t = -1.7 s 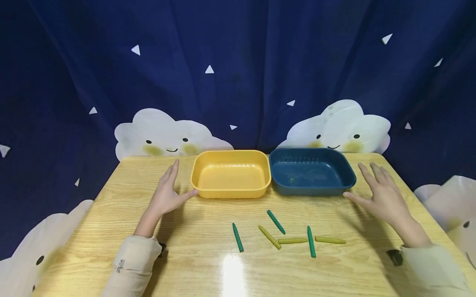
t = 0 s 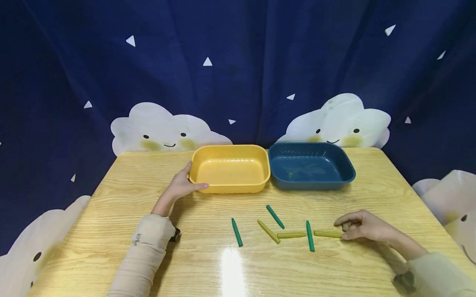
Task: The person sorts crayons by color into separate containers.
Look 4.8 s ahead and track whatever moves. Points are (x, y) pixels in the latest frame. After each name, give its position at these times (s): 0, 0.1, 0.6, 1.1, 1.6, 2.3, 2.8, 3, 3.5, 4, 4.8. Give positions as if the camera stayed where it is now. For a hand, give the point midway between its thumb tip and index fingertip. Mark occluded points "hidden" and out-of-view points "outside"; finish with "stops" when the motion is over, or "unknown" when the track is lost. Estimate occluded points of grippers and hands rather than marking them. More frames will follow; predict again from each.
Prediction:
yellow crayon: (329, 233) (329, 233) (328, 234) (331, 227) (331, 214) (321, 195) (311, 181) (308, 176) (301, 166) (291, 154) (274, 140)
right hand: (342, 229) (341, 231) (339, 235) (343, 224) (344, 211) (333, 192) (323, 177) (320, 173) (311, 163) (301, 151) (285, 136)

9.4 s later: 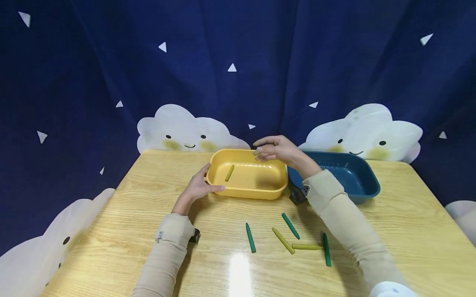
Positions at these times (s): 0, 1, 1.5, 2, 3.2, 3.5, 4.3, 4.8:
yellow crayon: (307, 247) (307, 247) (307, 247) (307, 247) (307, 247) (307, 246) (306, 243) (308, 236)
right hand: (258, 147) (287, 168) (300, 187) (311, 211) (322, 248) (321, 248) (320, 244) (318, 228)

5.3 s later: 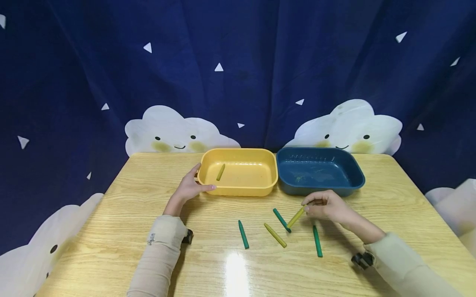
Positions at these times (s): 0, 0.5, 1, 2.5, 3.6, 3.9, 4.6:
yellow crayon: (296, 217) (291, 204) (286, 189) (272, 138) (249, 132) (240, 134) (230, 142)
right hand: (305, 207) (299, 194) (294, 178) (280, 127) (256, 121) (248, 124) (240, 137)

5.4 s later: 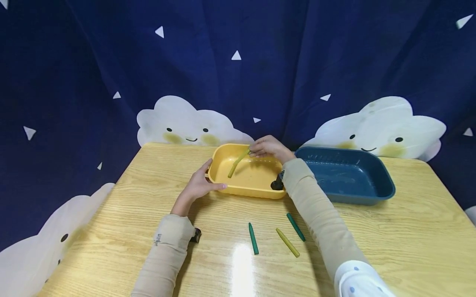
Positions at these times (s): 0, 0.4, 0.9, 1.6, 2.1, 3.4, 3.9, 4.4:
yellow crayon: (242, 157) (243, 167) stops
right hand: (251, 149) (252, 158) (252, 159) (249, 156) (251, 145) (262, 157) (275, 173) (283, 192)

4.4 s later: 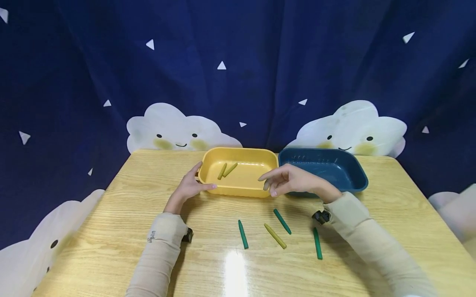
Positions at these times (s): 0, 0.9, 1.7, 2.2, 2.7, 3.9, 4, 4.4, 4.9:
yellow crayon: (275, 236) (275, 236) (275, 236) (276, 237) (272, 238) (269, 237) (269, 236) (268, 232) (267, 218)
right hand: (268, 187) (272, 217) (273, 227) (274, 228) (278, 230) (275, 225) (275, 224) (275, 220) (275, 208)

